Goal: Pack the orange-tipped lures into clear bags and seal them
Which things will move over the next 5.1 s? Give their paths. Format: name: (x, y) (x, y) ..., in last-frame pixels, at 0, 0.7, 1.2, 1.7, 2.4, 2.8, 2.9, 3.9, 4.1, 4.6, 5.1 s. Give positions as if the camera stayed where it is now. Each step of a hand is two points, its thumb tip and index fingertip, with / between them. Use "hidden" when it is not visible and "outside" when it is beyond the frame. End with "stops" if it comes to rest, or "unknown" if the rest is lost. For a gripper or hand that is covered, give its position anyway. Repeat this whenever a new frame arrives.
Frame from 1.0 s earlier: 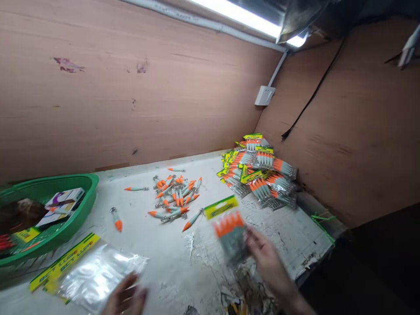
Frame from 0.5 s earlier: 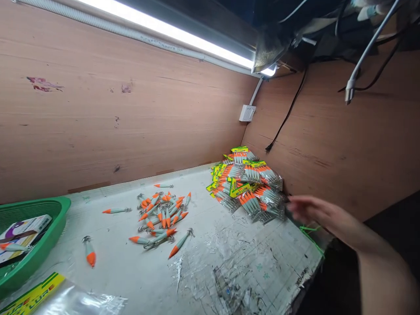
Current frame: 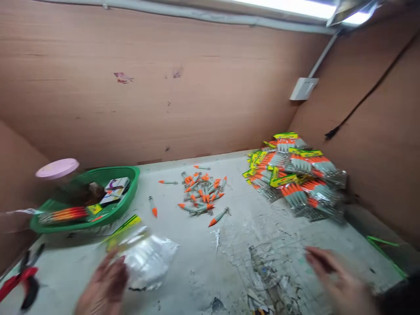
clear bag with yellow header: (158, 232) (159, 230) (162, 242) (158, 242) (179, 243) (179, 236) (181, 238) (165, 241) (165, 241) (176, 237) (178, 239)
orange-tipped lure: (219, 217) (214, 221) (199, 254) (201, 271) (185, 246) (175, 243) (178, 244) (160, 242) (159, 242) (170, 245) (174, 246)
orange-tipped lure: hidden hidden hidden hidden hidden hidden hidden (195, 209) (204, 215) (175, 250) (171, 240)
right hand: (308, 267)/(306, 258) (227, 216)/(219, 216) (217, 265)/(209, 265) (218, 286)/(214, 288) (199, 271)/(188, 265) (199, 267)/(188, 265) (203, 263)/(196, 257) (193, 213)/(195, 213) (210, 223)/(210, 219) (195, 271)/(179, 267) (190, 264)/(176, 260)

